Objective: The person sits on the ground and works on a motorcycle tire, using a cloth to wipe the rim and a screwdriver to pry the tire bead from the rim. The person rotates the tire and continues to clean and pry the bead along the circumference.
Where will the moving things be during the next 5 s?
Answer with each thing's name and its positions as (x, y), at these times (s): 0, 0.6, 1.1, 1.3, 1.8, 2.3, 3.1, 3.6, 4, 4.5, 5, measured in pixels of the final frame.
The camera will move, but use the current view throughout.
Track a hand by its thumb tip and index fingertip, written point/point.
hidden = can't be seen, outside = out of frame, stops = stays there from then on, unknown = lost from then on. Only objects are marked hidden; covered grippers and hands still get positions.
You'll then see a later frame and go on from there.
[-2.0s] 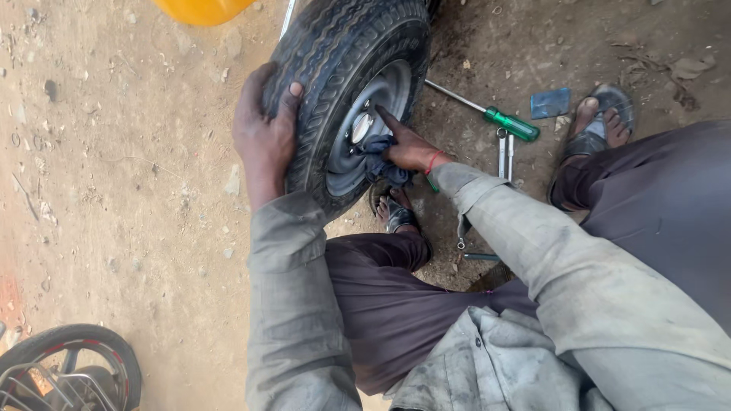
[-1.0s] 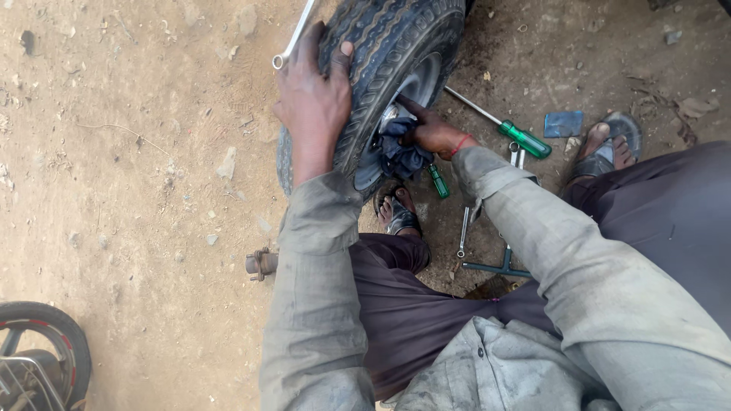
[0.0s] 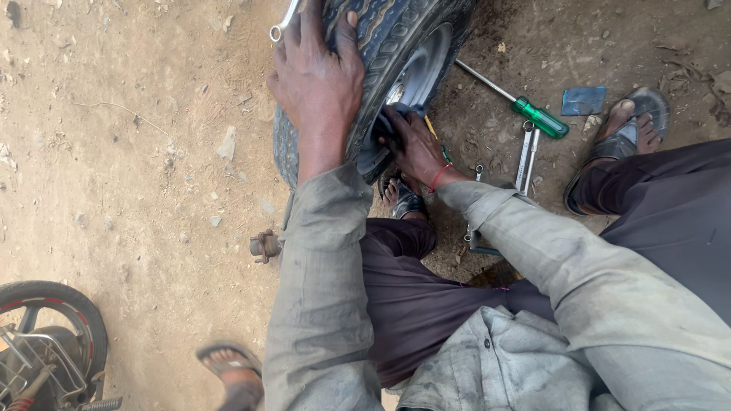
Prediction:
small wheel with black tire and grey rim: (383, 74) (381, 80) (381, 80) (379, 84) (376, 86) (378, 79) (364, 96) (356, 85) (361, 66) (377, 51) (377, 53)
dark blue cloth rag: (394, 128) (403, 153) (381, 153) (376, 155) (408, 143) (401, 124) (463, 216) (451, 199) stops
small dark metal nut: hidden hidden hidden hidden hidden hidden (415, 145) (413, 128) (410, 129) (406, 130) (401, 132)
left hand: (350, 20)/outside (348, 24)/(315, 2) (353, 22)/(321, 4) (352, 26)/(325, 13) (345, 30)/(314, 4) (344, 28)/outside (393, 41)/(364, 38) (405, 48)/(354, 18) (400, 57)/(335, 7) (404, 58)/outside (406, 48)/outside
right hand: (388, 142)/(389, 107) (398, 139)/(397, 132) (385, 135)/(379, 131) (380, 141)/(378, 133) (405, 127)/(399, 122) (392, 131)/(393, 106) (451, 210)/(459, 197) (431, 148)/(431, 138) (427, 157)/(429, 150) (429, 156)/(430, 138) (415, 122)/(415, 121)

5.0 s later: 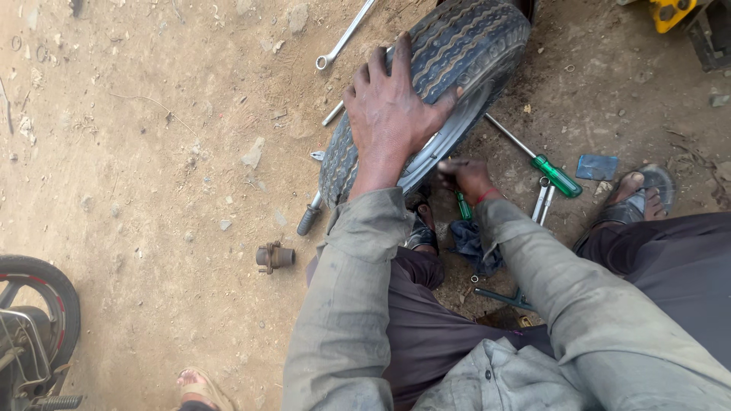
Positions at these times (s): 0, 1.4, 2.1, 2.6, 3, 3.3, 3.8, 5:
small dark metal nut: (444, 169) (454, 127) (452, 127) (453, 125) (454, 124) (454, 124) (446, 129) (450, 118)
left hand: (452, 97)/(399, 36) (436, 102)/(378, 43) (436, 102)/(379, 43) (435, 98)/(379, 42) (435, 98)/(379, 40) (434, 98)/(378, 40) (438, 99)/(381, 38) (436, 98)/(383, 32)
right hand: (438, 162)/(437, 160) (425, 139)/(427, 131) (428, 138)/(427, 132) (431, 132)/(429, 139) (434, 128)/(426, 143) (435, 126)/(424, 143) (433, 137)/(424, 151) (425, 138)/(424, 141)

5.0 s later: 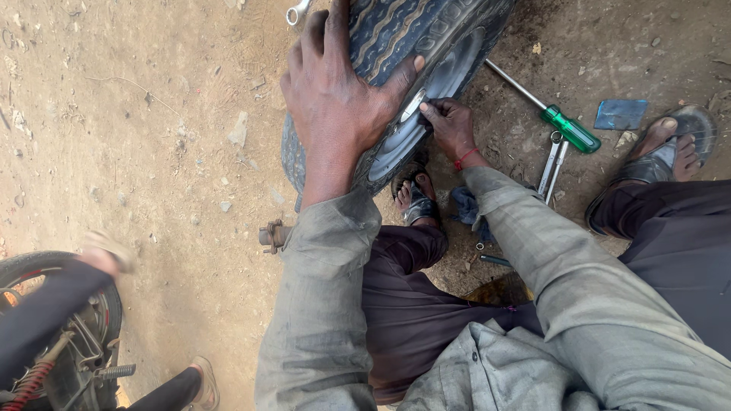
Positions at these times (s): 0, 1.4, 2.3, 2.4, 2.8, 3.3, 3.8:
small wheel with black tire and grey rim: (400, 78) (399, 77) (399, 77) (398, 76) (406, 70) (414, 37) (411, 37)
left hand: (415, 67)/outside (417, 68)/outside (419, 65)/outside (419, 66)/outside (426, 65)/outside (451, 40)/outside (453, 36)/outside
right hand: (418, 100)/(418, 103) (423, 96)/(417, 103) (420, 99)/(416, 97) (420, 98)/(417, 97) (422, 96)/(426, 94) (440, 72)/(430, 91) (437, 86)/(437, 89)

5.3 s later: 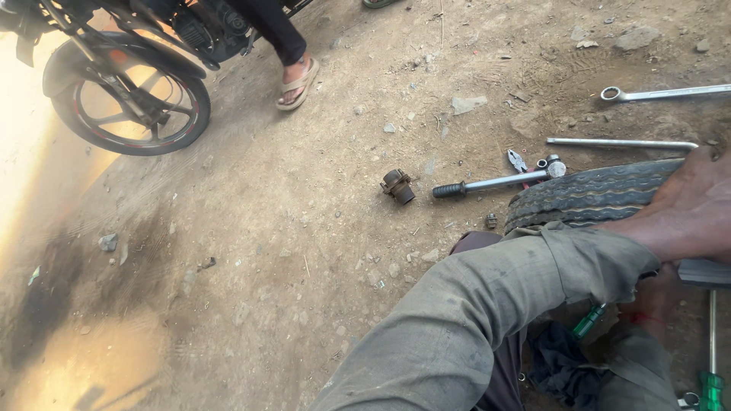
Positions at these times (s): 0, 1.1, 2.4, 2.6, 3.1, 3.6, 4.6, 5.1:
small wheel with black tire and grey rim: (651, 211) (673, 218) (685, 243) stops
left hand: outside outside (718, 261)/outside (718, 263)/outside (716, 262)/outside (723, 264)/outside stops
right hand: (651, 246)/(634, 244) (662, 246)/(645, 240) (636, 260)/(612, 261) (640, 258)/(617, 259) (618, 255)/(616, 250) (636, 258)/(612, 259) (638, 261)/(622, 262) (616, 256)/(616, 250)

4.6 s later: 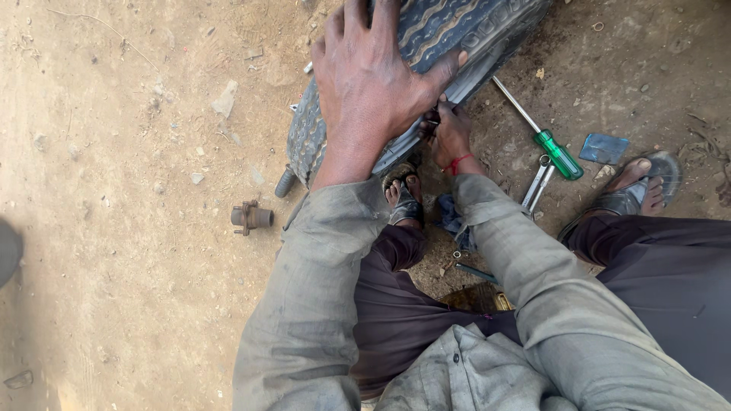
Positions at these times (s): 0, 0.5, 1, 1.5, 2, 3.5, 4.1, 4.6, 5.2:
right hand: (443, 90)/(436, 101) (429, 102)/(426, 97) (440, 90)/(427, 111) (436, 100)/(432, 98) (434, 103)/(429, 103) (434, 103)/(429, 109) (444, 96)/(433, 113) (434, 105)/(432, 104) (444, 93)/(429, 112)

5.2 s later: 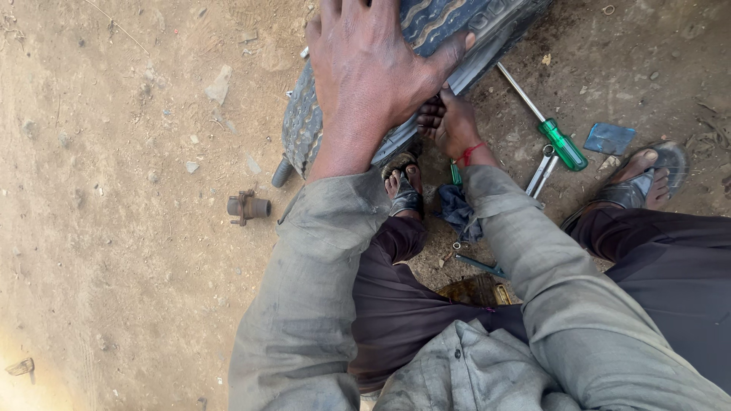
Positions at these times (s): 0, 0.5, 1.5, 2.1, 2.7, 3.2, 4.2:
left hand: (459, 42)/outside (456, 42)/outside (466, 23)/outside (473, 11)/outside (463, 39)/outside (468, 45)/outside (450, 61)/outside
right hand: (445, 81)/(430, 101) (435, 93)/(433, 91) (420, 90)/(429, 81) (418, 83)/(424, 67) (420, 90)/(419, 88) (429, 95)/(414, 105) (421, 92)/(409, 107)

